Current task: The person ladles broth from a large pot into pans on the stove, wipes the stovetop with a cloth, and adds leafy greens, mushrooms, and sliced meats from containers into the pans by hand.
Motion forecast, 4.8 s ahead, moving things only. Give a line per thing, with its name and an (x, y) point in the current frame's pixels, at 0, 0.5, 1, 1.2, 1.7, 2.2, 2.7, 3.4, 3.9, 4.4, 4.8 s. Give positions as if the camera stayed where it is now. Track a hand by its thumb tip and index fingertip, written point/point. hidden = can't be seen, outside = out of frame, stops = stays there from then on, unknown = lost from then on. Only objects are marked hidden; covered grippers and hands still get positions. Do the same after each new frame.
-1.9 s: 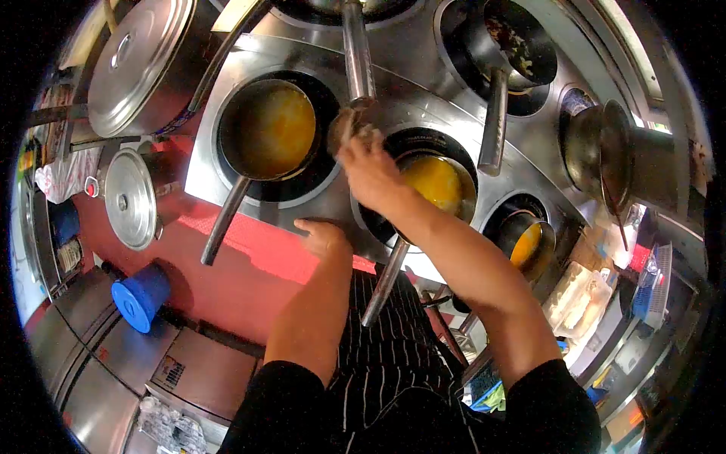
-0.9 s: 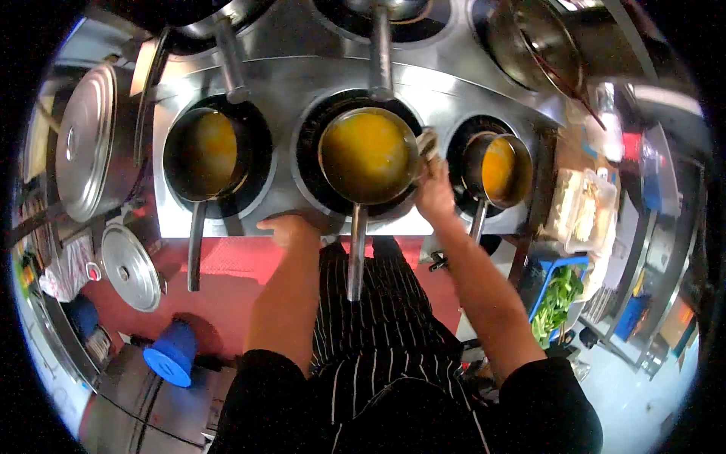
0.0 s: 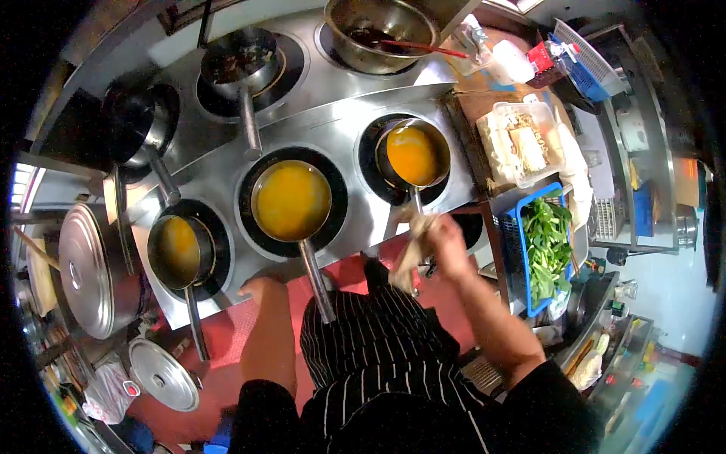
beige wiping cloth: (413, 250) (442, 68) stops
left hand: (242, 292)/(260, 289) (238, 303)/(240, 298) (401, 252)/(405, 227) (388, 248)/(400, 223) (382, 240)/(395, 219) (381, 241)/(393, 221) (393, 249)/(399, 221) (386, 241)/(396, 221) (393, 247)/(405, 223) (407, 263)/(414, 244) (355, 313)/(349, 304)
right hand: (426, 223)/(420, 224) (475, 162)/(466, 161) (416, 281)/(413, 275) (414, 261)/(412, 251) (417, 216)/(422, 205) (385, 254)/(382, 235) (362, 241)/(354, 236) (388, 283)/(381, 287) (458, 311)/(455, 308) (500, 222)/(504, 214) (492, 197)/(476, 197)

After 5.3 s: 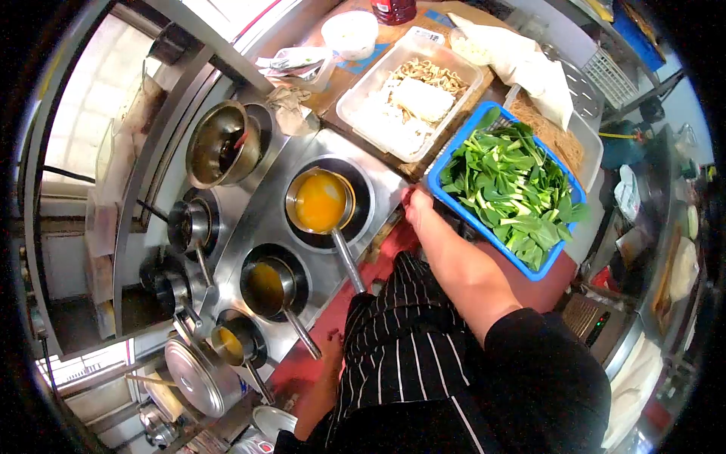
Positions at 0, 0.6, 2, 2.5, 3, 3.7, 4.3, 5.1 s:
left hand: (338, 331)/(340, 328) (344, 317)/(347, 314) (349, 321)/(354, 322) (350, 325)/(354, 325) (351, 326)/(352, 324) (349, 327)/(350, 327) (351, 322)/(354, 321) (349, 320)/(351, 319)
right hand: (417, 180)/(408, 186) (554, 126)/(544, 137) (551, 169)/(549, 177) (519, 190)/(518, 159) (536, 174)/(538, 170) (541, 137)/(542, 138) (540, 126)/(537, 120) (557, 156)/(552, 151)

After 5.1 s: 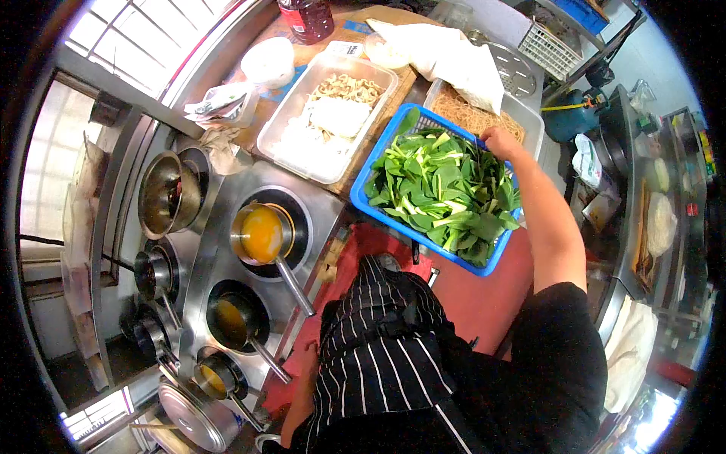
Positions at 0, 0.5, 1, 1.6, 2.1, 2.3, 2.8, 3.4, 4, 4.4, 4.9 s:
handful of leafy greens: hidden hidden hidden hidden hidden hidden hidden (444, 193) (412, 172) (258, 226) (264, 240)
left hand: (313, 341)/(316, 339) (316, 342)/(319, 342) (313, 343)/(316, 340) (313, 340)/(313, 337) (314, 343)/(311, 343) (313, 341)/(313, 340) (315, 341)/(319, 339) (319, 352)/(323, 350) (315, 355)/(318, 353) (318, 374)/(321, 371) (319, 374)/(325, 372)
right hand: (488, 144)/(484, 140) (488, 121)/(487, 118) (527, 121)/(531, 110) (486, 191)/(489, 184) (489, 206)/(500, 206) (483, 213)/(492, 204) (502, 159)/(502, 147) (445, 206)/(439, 192) (407, 186)/(401, 179) (251, 227)/(248, 217) (296, 209)/(294, 202)

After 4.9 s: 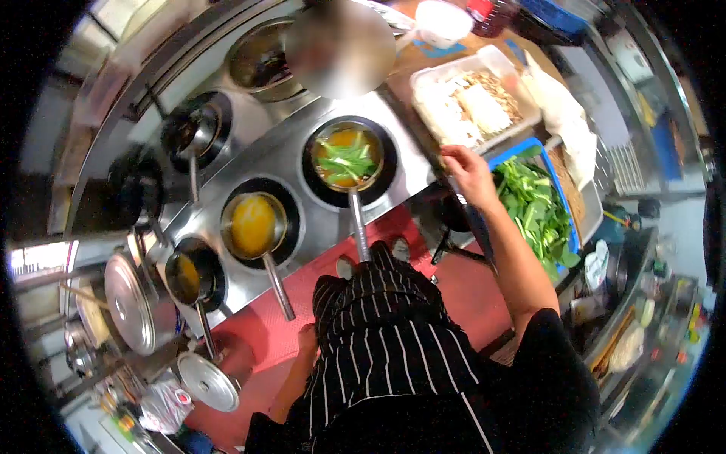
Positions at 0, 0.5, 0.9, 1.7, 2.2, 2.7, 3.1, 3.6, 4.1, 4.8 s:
handful of leafy greens: hidden (526, 193) (529, 178) (509, 216) (424, 164) (258, 212) (253, 225) stops
left hand: (313, 323)/(317, 323) (317, 306)/(317, 306) (327, 301)/(330, 300) (322, 307)/(326, 307) (287, 312)/(293, 311) (277, 296)/(289, 299) (275, 292)/(282, 288) (292, 272)/(291, 265) (321, 284)/(322, 278) (322, 297)/(323, 297)
right hand: (447, 159)/(444, 152) (522, 192)/(534, 182) (536, 189)/(539, 179) (512, 209)/(514, 213) (416, 174)/(414, 165) (235, 224)/(242, 213) (323, 222)/(328, 233) (477, 103)/(480, 97) (464, 102)/(462, 83) (456, 106)/(453, 102)

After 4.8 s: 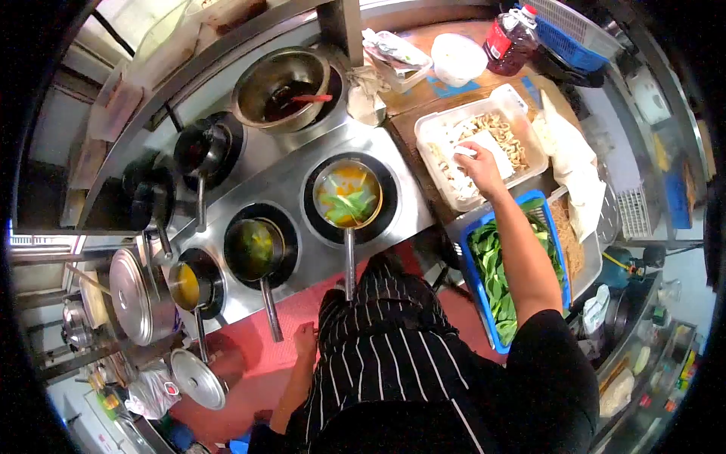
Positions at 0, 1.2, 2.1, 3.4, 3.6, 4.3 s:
handful of white mushroom slices: (463, 152) (347, 191) stops
handful of white mushroom slices: (449, 166) (449, 151) (249, 247) (254, 239) stops
bunch of enoki mushrooms: hidden (487, 151) (487, 151) (479, 155) (480, 159) (402, 193)
left hand: (310, 324)/(312, 323) (309, 331)/(314, 331) (303, 359)/(308, 357) (312, 332)/(316, 331) (312, 323)/(315, 322) (328, 240)/(351, 236)
right hand: (454, 158)/(453, 152) (456, 168)/(455, 163) (244, 245)/(244, 235) (480, 141)/(487, 138) (484, 145)/(491, 142) (413, 195)/(396, 190)

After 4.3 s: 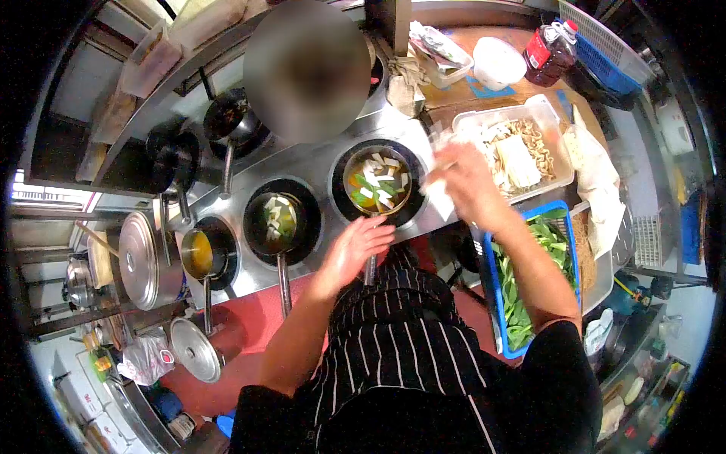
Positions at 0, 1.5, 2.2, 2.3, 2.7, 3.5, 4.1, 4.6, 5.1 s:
bunch of enoki mushrooms: (440, 182) (351, 207) (308, 222) (293, 232) (277, 227) (277, 227) (277, 227) hidden hidden
bunch of enoki mushrooms: (517, 160) (517, 160) (517, 160) (517, 160) (517, 160) (507, 148) (523, 117) (264, 216) (263, 224)
left hand: (360, 220)/(382, 218) (357, 217)/(364, 211) (315, 230)/(320, 224) (298, 238)/(303, 232) (267, 239)/(260, 232) (339, 281)/(338, 280) (319, 261)/(309, 264) (267, 237)/(270, 235) (265, 241)/(270, 238)
right hand: (451, 184)/(436, 177) (384, 208)/(384, 205) (392, 189)/(396, 182) (399, 200)/(400, 194) (490, 172)/(488, 170) (502, 143)/(505, 139) (525, 131)/(524, 128) (279, 220)/(278, 213) (271, 240)/(274, 237)

